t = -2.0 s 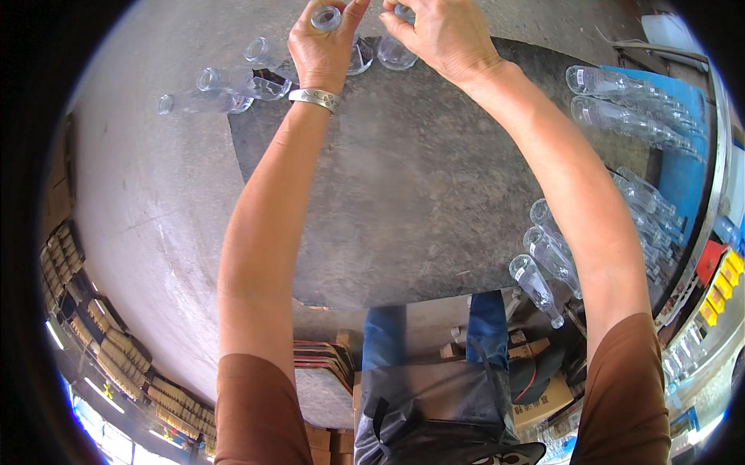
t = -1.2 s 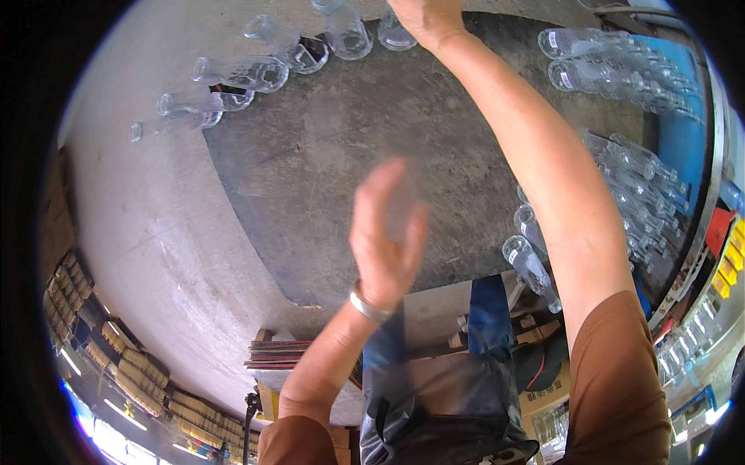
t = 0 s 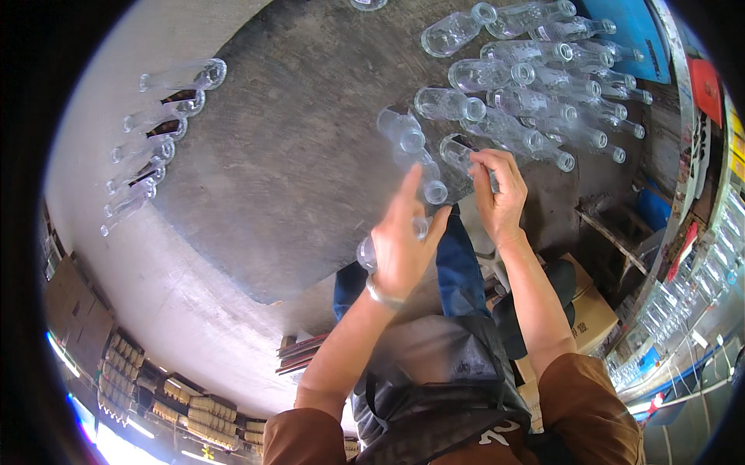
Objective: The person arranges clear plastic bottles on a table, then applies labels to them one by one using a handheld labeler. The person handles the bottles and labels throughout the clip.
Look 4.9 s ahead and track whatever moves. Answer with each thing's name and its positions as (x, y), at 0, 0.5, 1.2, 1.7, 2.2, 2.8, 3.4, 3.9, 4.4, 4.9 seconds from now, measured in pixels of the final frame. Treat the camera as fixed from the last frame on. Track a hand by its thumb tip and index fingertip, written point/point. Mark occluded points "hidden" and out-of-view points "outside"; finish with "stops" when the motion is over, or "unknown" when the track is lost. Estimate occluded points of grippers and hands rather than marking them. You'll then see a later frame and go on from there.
clear bottle: (382, 244) (297, 241) (212, 128) (210, 129) (246, 23) (252, 9) hidden hidden hidden hidden
clear bottle: (419, 172) (326, 181) (221, 39) (210, 41) (186, 35) (186, 35) hidden hidden hidden hidden
clear bottle: (468, 160) (422, 129) (328, 81) (339, 18) (326, 6) outside hidden hidden hidden hidden
clear bottle: (501, 128) (394, 132) (279, 30) outside outside outside hidden hidden hidden hidden
clear bottle: hidden hidden hidden hidden hidden hidden (452, 52) (491, 108) (253, 218) (169, 285)
clear bottle: hidden hidden hidden hidden hidden hidden hidden (501, 69) (415, 88) (148, 232)
clear bottle: hidden hidden hidden hidden hidden hidden (538, 82) (536, 139) (504, 175) hidden
clear bottle: hidden hidden hidden hidden hidden hidden hidden hidden (482, 119) (185, 197)
left hand: (437, 214)/(430, 193) (314, 217)/(290, 198) (208, 27)/(194, 27) (197, 31)/(178, 36) outside outside outside (495, 109)/(496, 78) (414, 104)/(393, 88) (140, 244)/(139, 246)
right hand: (479, 166)/(476, 155) (397, 158)/(390, 128) (282, 13)/outside outside outside outside (264, 2)/outside (550, 142)/(553, 135) (497, 142)/(498, 122) (199, 195)/(184, 185)

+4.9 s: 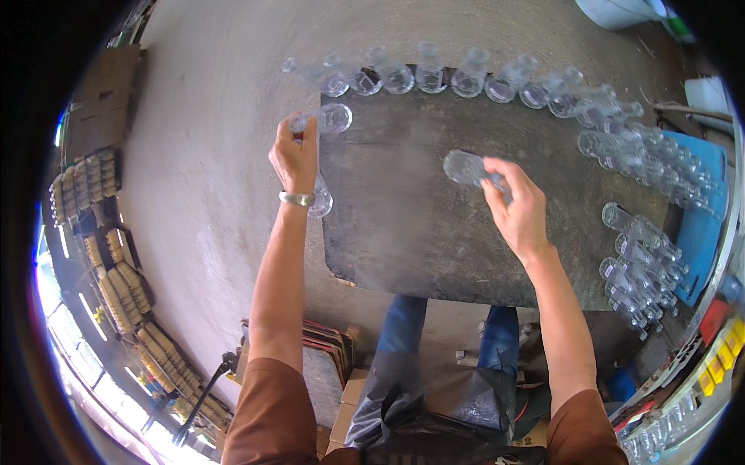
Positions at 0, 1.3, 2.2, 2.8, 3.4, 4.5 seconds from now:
clear bottle: (318, 192) (335, 102) hidden hidden hidden hidden
clear bottle: (324, 120) (305, 108) stops
clear bottle: (471, 170) (375, 97) hidden hidden hidden hidden
clear bottle: hidden hidden (650, 243) (591, 233) (491, 222) (512, 169)
clear bottle: hidden hidden hidden (651, 267) (523, 148) (482, 103)
clear bottle: hidden hidden (641, 294) (627, 344) (602, 293) (568, 156)
clear bottle: hidden hidden hidden (646, 310) (604, 240) (520, 109)
left hand: (314, 122)/(302, 119) (336, 64)/(333, 64) (619, 240)/(635, 214) (644, 270)/(654, 252) (514, 146)/(497, 131) (519, 122)/(511, 120)
right hand: (488, 185)/(491, 168) (399, 67)/(403, 63) (633, 300)/(646, 300) (638, 320)/(651, 317) (607, 255)/(616, 243) (574, 99)/(575, 97)

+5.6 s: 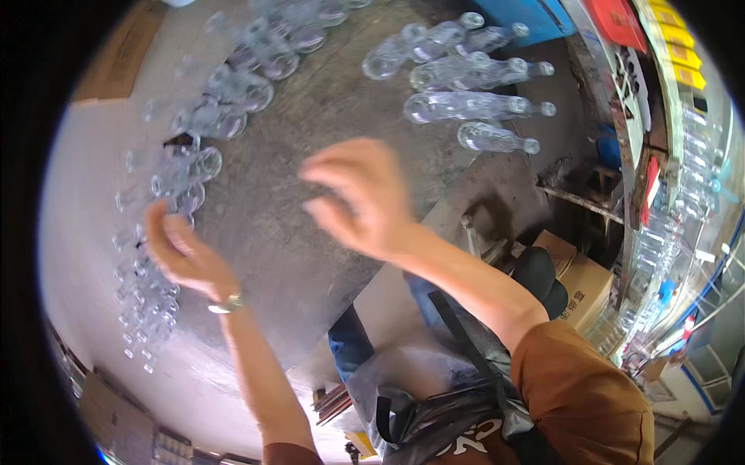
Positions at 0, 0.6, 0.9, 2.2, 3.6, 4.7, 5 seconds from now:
clear bottle: (495, 139) (520, 146) (545, 155) (252, 329) (188, 343) (171, 318) (170, 314)
clear bottle: hidden (521, 105) (519, 105) (228, 312) (175, 329) (171, 334) (171, 334)
clear bottle: hidden (467, 112) (472, 134) (218, 371) (181, 362) (179, 355) (169, 327)
clear bottle: hidden (496, 99) (502, 110) (190, 353) (176, 358) stops
left hand: (156, 206)/(144, 197) (483, 103)/(479, 78) (513, 111)/(513, 91) (197, 364)/(189, 363) (176, 360)/(171, 361) (170, 341)/(161, 343) (154, 312)/(148, 311)
right hand: (265, 203)/(264, 172) (537, 128)/(539, 123) (528, 107)/(536, 97) (251, 312)/(236, 303) (181, 331)/(172, 324) (171, 305)/(164, 300) (171, 301)/(164, 297)

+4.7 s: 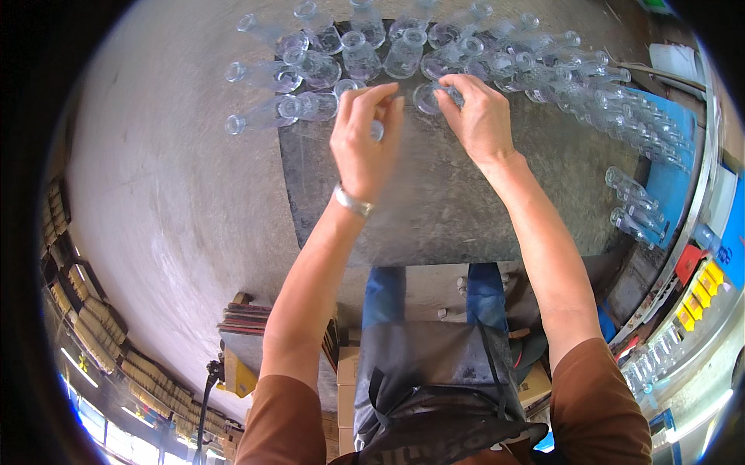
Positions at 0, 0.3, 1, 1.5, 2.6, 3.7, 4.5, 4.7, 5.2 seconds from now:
clear bottle: (434, 98) (443, 97) (493, 108) hidden hidden hidden hidden hidden hidden
clear bottle: (375, 126) (406, 94) (421, 104) hidden hidden hidden hidden hidden hidden
clear bottle: hidden hidden hidden hidden (618, 204) (282, 230) (302, 179) (306, 159) (312, 148)
clear bottle: hidden hidden hidden hidden (650, 206) (272, 155) (255, 162) stops
clear bottle: hidden hidden hidden hidden (632, 253) (466, 236) (429, 190) (418, 178) (391, 147)
clear bottle: hidden hidden hidden hidden (644, 220) (426, 180) (342, 141) stops
left hand: (396, 102)/(393, 87) (428, 66)/(426, 55) (423, 81)/(415, 64) (507, 184)/(515, 169) (651, 214)/(650, 203) (262, 159)/(246, 157) (287, 150)/(281, 145) (289, 130)/(286, 124) (306, 127)/(302, 124)
right hand: (440, 92)/(446, 81) (441, 90)/(447, 79) (495, 69)/(496, 64) (558, 142)/(573, 127) (652, 222)/(655, 219) (440, 192)/(444, 176) (340, 149)/(341, 130) (339, 152)/(338, 130) (370, 131)/(373, 124)

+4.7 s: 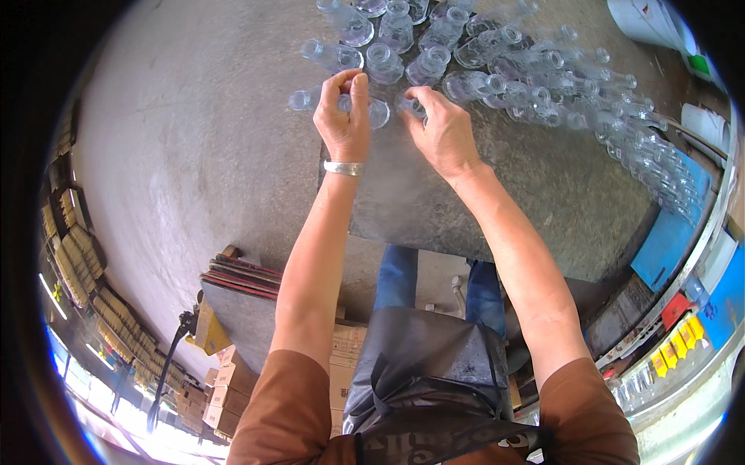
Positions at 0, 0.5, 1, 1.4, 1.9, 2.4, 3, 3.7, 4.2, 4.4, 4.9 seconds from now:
clear bottle: (478, 159) (461, 123) hidden hidden hidden hidden hidden hidden hidden hidden hidden
clear bottle: hidden hidden hidden hidden hidden hidden (638, 388) (628, 408) (621, 407) (620, 407) (628, 416)
left hand: (361, 77)/(357, 72) (378, 80)/(372, 77) (363, 146)/(349, 123) (435, 321)/(438, 310) (596, 335)/(603, 326) (654, 392)/(661, 386) (651, 393)/(649, 387) (627, 408)/(627, 411) (622, 408)/(624, 407) (621, 409)/(623, 407) (632, 415)/(635, 414)
right hand: (402, 114)/(409, 93) (444, 102)/(450, 96) (443, 121)/(463, 98) (513, 327)/(517, 321) (576, 401)/(576, 398) (582, 419)/(583, 423) (579, 422)/(578, 423) (577, 415)/(579, 416) (585, 411)/(586, 411) stops

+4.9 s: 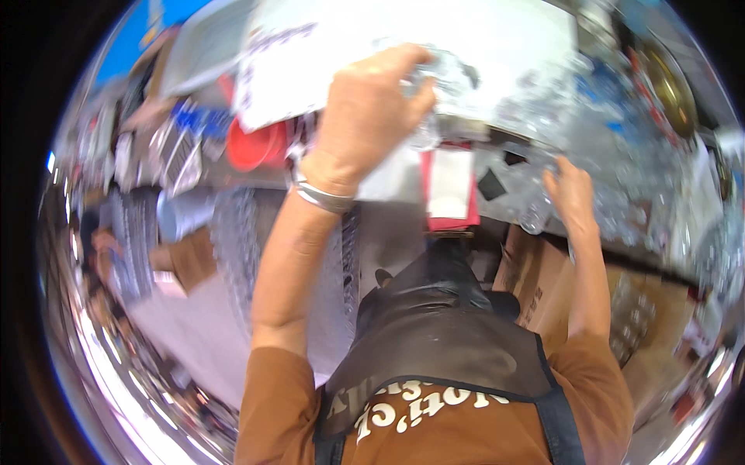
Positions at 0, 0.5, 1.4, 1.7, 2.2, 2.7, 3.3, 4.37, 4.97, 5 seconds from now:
clear bottle: (421, 128) (292, 380) (341, 404) (333, 398) (329, 396) (321, 396) hidden (313, 386) stops
clear bottle: hidden hidden (331, 389) (322, 384) (317, 382) (311, 384) (304, 373) stops
clear bottle: (448, 72) (293, 336) (319, 388) (310, 383) stops
clear bottle: (536, 212) (576, 290) (338, 362) (308, 365) (302, 367) (296, 368) (297, 366) hidden (284, 356) (284, 357)
clear bottle: (539, 199) (534, 242) (300, 347) (312, 359) (314, 368) (308, 370) hidden (297, 365) stops
clear bottle: hidden (524, 198) (292, 338) (306, 349) (310, 359) (302, 364) stops
left hand: (431, 81)/(429, 56) (300, 351)/(290, 345) (319, 398)/(318, 398) (312, 389)/(311, 389) (307, 386)/(305, 387) (305, 388)/(303, 389) (299, 377)/(298, 378) (307, 390)/(308, 389) (316, 388)/(315, 390) (316, 388)/(316, 390)
right hand: (548, 171)/(556, 165) (550, 204)/(565, 183) (286, 348)/(280, 345) (299, 358)/(294, 355) (305, 369)/(300, 367) (300, 375)/(296, 372) (301, 376)/(299, 374) (295, 372)/(288, 370) (272, 356)/(271, 354) (271, 356)/(270, 354)

